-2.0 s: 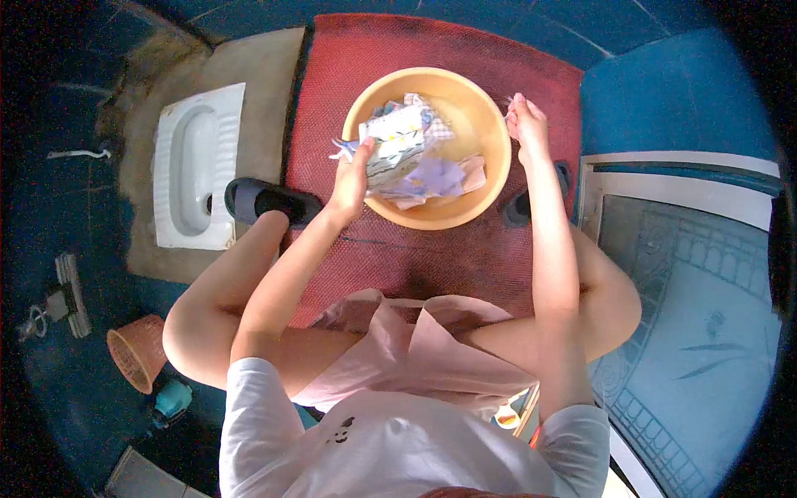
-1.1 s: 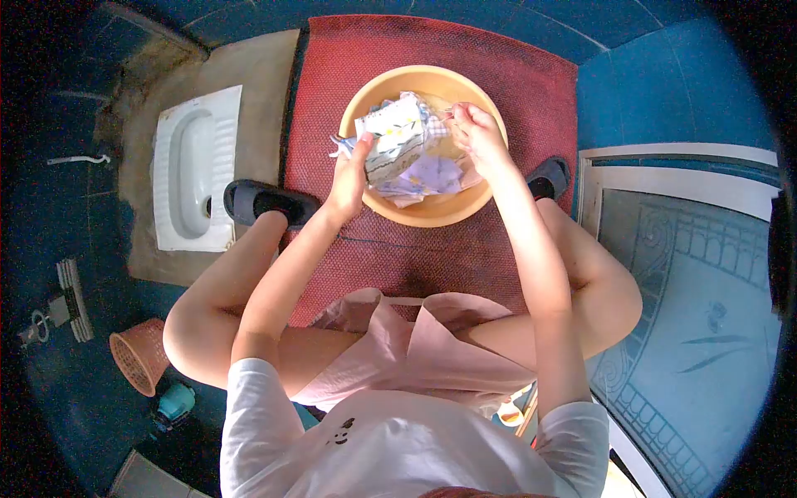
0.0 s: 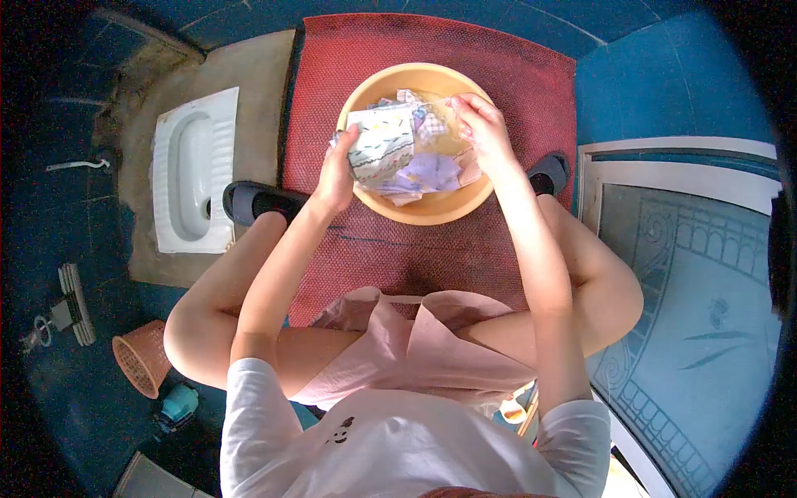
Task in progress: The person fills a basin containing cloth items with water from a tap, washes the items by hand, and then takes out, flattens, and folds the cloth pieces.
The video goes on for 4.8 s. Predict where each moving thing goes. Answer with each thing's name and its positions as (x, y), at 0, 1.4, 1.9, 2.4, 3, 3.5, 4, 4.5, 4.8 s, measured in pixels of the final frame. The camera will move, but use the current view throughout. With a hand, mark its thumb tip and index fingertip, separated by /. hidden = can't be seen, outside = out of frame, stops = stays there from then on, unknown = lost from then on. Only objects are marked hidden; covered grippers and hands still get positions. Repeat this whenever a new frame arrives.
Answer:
white patterned folded cloth bundle: (380, 142) (382, 134) (386, 159) (348, 153) (330, 150) (324, 141) (316, 134) (303, 127) (305, 123)
loose white threads: (452, 106) hidden hidden hidden (361, 173) (406, 140) (436, 116) (456, 102) (480, 92)
left hand: (355, 129)/(374, 126) (368, 149)/(387, 126) (367, 152)/(390, 136) (323, 144)/(350, 116) (306, 148)/(333, 122) (298, 146)/(327, 121) (294, 134)/(318, 118) (284, 128)/(308, 115) (291, 137)/(305, 115)
right hand: (455, 102)/(447, 104) (423, 154)/(435, 159) (421, 129)/(417, 118) (404, 174)/(399, 163) (385, 170)/(390, 175) (417, 144)/(420, 153) (448, 122)/(450, 130) (494, 107)/(487, 120) (519, 91)/(511, 104)

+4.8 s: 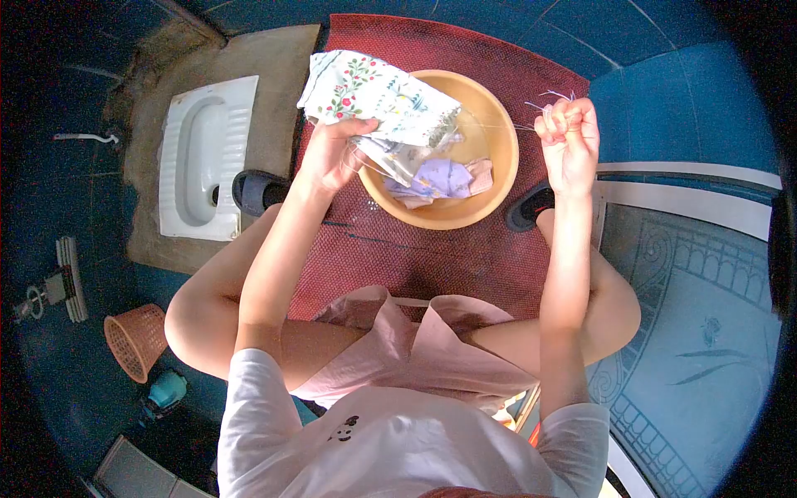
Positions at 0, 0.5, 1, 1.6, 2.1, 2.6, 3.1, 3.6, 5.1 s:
white patterned folded cloth bundle: (380, 107) (381, 97) (368, 97) (359, 88) (400, 100) (373, 105) (402, 114) (404, 171) (376, 206)
loose white threads: (548, 107) (470, 124) (460, 124) (532, 113) (506, 125) (464, 132) (496, 130) (496, 131) (482, 207)
left hand: (367, 117)/(377, 99) (394, 124)/(386, 85) (376, 124)/(368, 85) (355, 113)/(350, 74) (342, 79)/(386, 62) (345, 95)/(377, 72) (391, 113)/(408, 94) (395, 176)/(410, 167) (467, 211)/(464, 196)
right hand: (579, 112)/(570, 121) (441, 129)/(445, 121) (459, 115)/(451, 117) (553, 102)/(541, 94) (479, 120)/(478, 111) (479, 121)/(469, 142) (518, 110)/(486, 102) (512, 113)/(489, 104) (548, 202)/(509, 184)

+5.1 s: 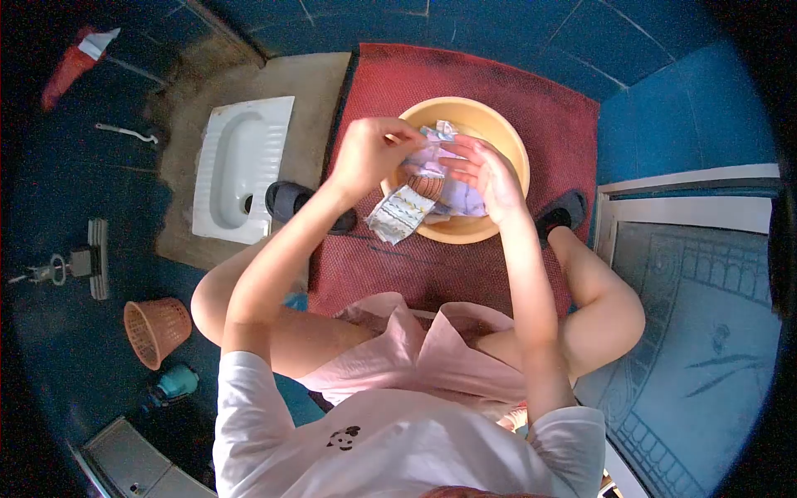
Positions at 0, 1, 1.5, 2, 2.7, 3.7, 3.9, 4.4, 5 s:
lavender floral cloth: (462, 198) (462, 198) (462, 198) (462, 198) (462, 198) (462, 198) (462, 198) (458, 182) (461, 162)
loose white threads: (427, 144) (160, 204) (257, 226) (210, 206) (84, 358) hidden hidden hidden hidden
left hand: (417, 146)/(417, 139) (162, 207)/(166, 196) (258, 248)/(259, 240) (203, 212)/(202, 192) (78, 361)/(76, 358) (119, 354)/(125, 358) (108, 303)/(106, 302) (386, 122)/(384, 117) (464, 144)/(457, 123)
right hand: (476, 144)/(453, 139) (354, 172)/(323, 173) (280, 183)/(251, 192) (335, 170)/(322, 174) (285, 311)/(292, 303) (334, 255)/(339, 249) (405, 228)/(411, 213) (470, 167)/(475, 152) (484, 121)/(484, 120)

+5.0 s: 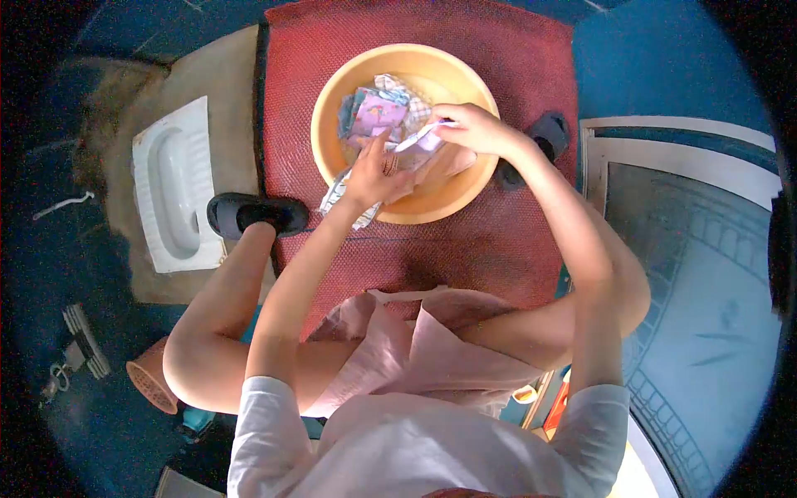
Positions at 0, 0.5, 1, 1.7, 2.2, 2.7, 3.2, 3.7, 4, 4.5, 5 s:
lavender floral cloth: (417, 138) (400, 123) (378, 118) (379, 166) (377, 112) (387, 109) (385, 202) (389, 162) (393, 157) (391, 165) (385, 168)
left hand: (407, 172)/(389, 134) (336, 162)/(337, 151) (311, 144)/(321, 124) (353, 245)/(359, 229) (277, 176)/(278, 161) (262, 218)/(273, 192) (313, 287)/(327, 275) (334, 131)/(336, 109) (352, 145)/(349, 129) (351, 172)/(342, 147) (321, 201)/(323, 185)
right hand: (435, 134)/(436, 129) (414, 135)/(410, 116) (392, 130)/(391, 118) (385, 239)/(376, 231) (431, 151)/(428, 132) (488, 192)/(477, 187) (443, 281)/(433, 278) (429, 146)/(432, 138) (419, 158)/(426, 138) (416, 188)/(421, 176) (435, 203)/(435, 202)

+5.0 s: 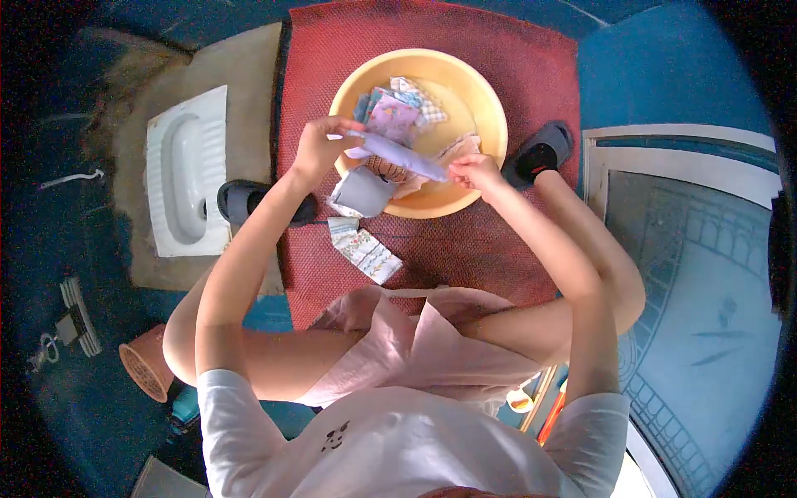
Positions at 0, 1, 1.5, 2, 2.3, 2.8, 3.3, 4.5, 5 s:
lavender floral cloth: (398, 156) (381, 248) (401, 340) (471, 342) (493, 377) (487, 311) (451, 356) (447, 304) (418, 255)
left hand: (359, 143)/(362, 131) (239, 239)/(235, 186) (193, 290)/(157, 229) (330, 335)/(249, 221) (390, 327)/(357, 240) (362, 317)/(338, 274) (345, 357)/(329, 346) (344, 294)/(321, 271) (317, 269)/(286, 246)
right hand: (450, 166)/(450, 166) (515, 223)/(514, 192) (631, 332)/(623, 271) (620, 360)/(631, 309) (656, 362)/(658, 309) (658, 302)/(643, 283) (565, 347)/(663, 216) (564, 275)/(585, 256) (535, 193)/(532, 183)

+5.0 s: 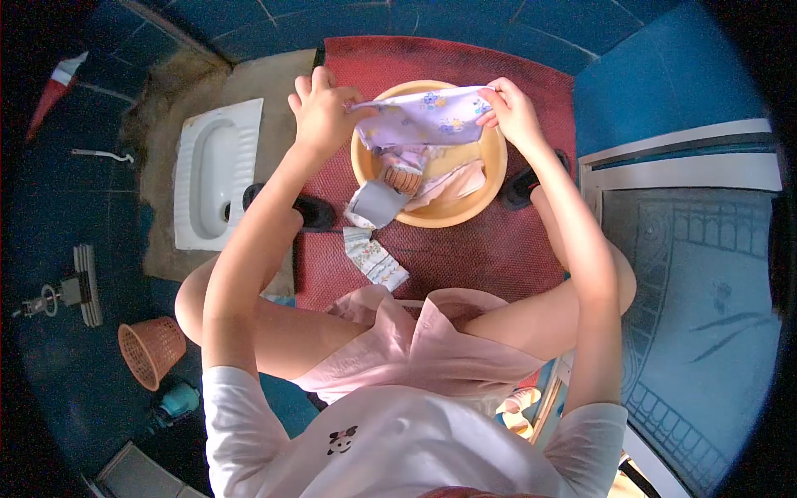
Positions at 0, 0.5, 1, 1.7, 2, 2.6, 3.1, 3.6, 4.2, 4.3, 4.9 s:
lavender floral cloth: (423, 118) (406, 112) (402, 113) (374, 111) (370, 110) (413, 105) (415, 72) (411, 72) (424, 134) (398, 130) (377, 53)
left hand: (372, 114)/(357, 103) (355, 93)/(369, 99) (351, 105)/(370, 103) (365, 96)/(384, 95) (378, 112)/(385, 102) (327, 109)/(331, 100) (254, 50)/(260, 51) (239, 54)/(246, 58) (431, 114)/(414, 106) (413, 88)/(402, 88) outside
right hand: (481, 91)/(482, 92) (457, 91)/(453, 82) (446, 82)/(435, 84) (381, 151)/(382, 115) (386, 131)/(385, 123) (507, 65)/(497, 64) (587, 40)/(574, 36) (577, 33)/(563, 29) (418, 80)/(413, 68) (418, 90)/(415, 49) (496, 9)/(494, 3)

